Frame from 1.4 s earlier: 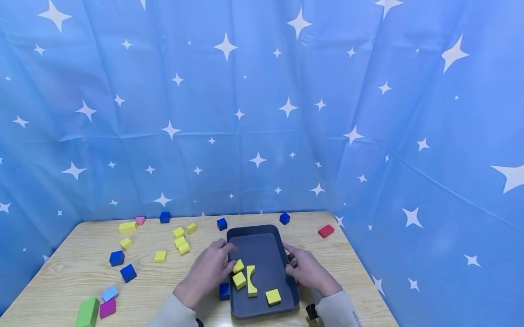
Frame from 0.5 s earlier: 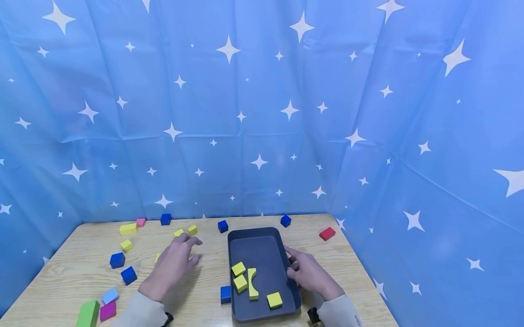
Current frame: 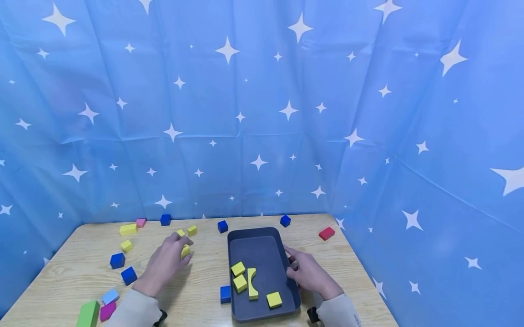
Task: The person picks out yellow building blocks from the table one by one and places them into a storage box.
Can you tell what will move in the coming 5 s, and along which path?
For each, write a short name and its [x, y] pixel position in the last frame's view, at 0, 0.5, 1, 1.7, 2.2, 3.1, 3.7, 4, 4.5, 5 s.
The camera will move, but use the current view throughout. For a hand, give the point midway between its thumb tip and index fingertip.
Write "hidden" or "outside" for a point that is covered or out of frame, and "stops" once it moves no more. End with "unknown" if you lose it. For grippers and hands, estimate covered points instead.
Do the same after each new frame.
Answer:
yellow cylinder block: [185, 251] [186, 252] [184, 256] [186, 258] [192, 254] [212, 245] [226, 243] [231, 244] [235, 247] [238, 254]
left hand: [197, 252] [196, 254] [193, 257] [197, 259] [202, 256] [221, 247] [236, 246] [241, 246] [244, 249] [245, 250]

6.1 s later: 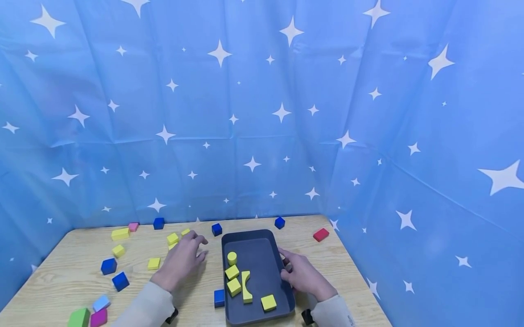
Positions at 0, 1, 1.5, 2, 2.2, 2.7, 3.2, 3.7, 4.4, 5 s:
yellow cylinder block: [172, 247] [175, 245] [175, 246] [177, 251] [177, 253] [182, 251] [188, 250] [194, 252] [210, 259] [224, 268]
left hand: [212, 250] [184, 247] [183, 249] [185, 254] [186, 254] [191, 252] [198, 252] [204, 254] [221, 260] [236, 268]

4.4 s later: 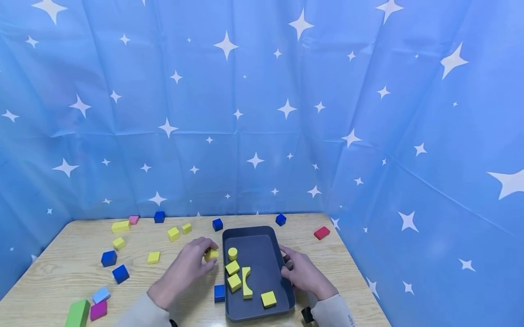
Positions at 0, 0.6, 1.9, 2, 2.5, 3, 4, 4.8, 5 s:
yellow cylinder block: [211, 255] [225, 264] [235, 292] stops
left hand: [222, 256] [237, 265] [249, 297] [248, 298] [249, 296] [242, 280] [211, 244] [203, 234] [202, 236]

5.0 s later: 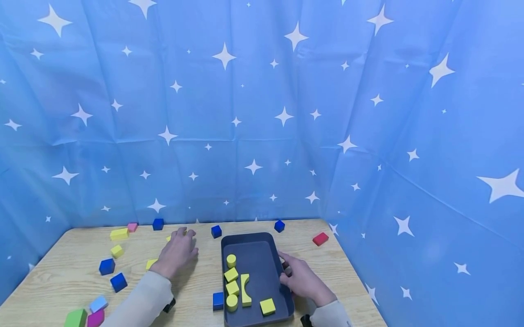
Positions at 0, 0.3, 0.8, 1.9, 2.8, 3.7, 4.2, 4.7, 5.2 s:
small yellow rectangular block: hidden hidden [193, 247] [219, 262] [244, 299] [250, 311] stops
left hand: [201, 242] [200, 243] [200, 250] [230, 265] [258, 307] [259, 310] [253, 296] [239, 279] [225, 258]

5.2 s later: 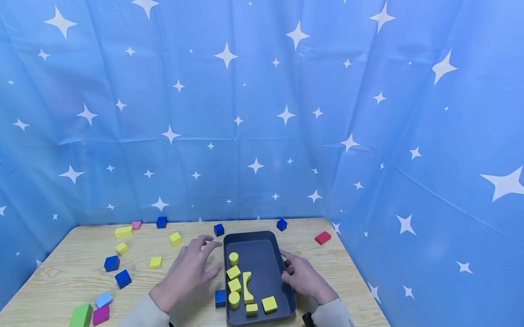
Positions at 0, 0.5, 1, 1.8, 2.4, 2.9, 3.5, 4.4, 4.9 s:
yellow cube block: [175, 239] [175, 239] [175, 239] [181, 249] [181, 250] [189, 247] [212, 252] [248, 271] [260, 282]
left hand: [228, 256] [213, 243] [201, 243] [189, 252] [189, 252] [200, 249] [223, 255] [260, 276] [271, 286]

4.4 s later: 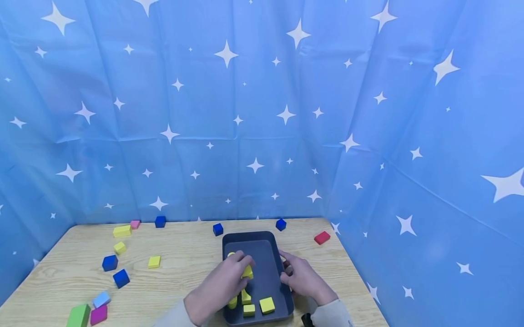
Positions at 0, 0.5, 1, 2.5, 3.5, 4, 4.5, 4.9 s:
yellow cube block: [247, 272] [259, 282] [259, 286] [259, 290] stops
left hand: [259, 276] [270, 287] [271, 289] [199, 252] [163, 259] [167, 262] stops

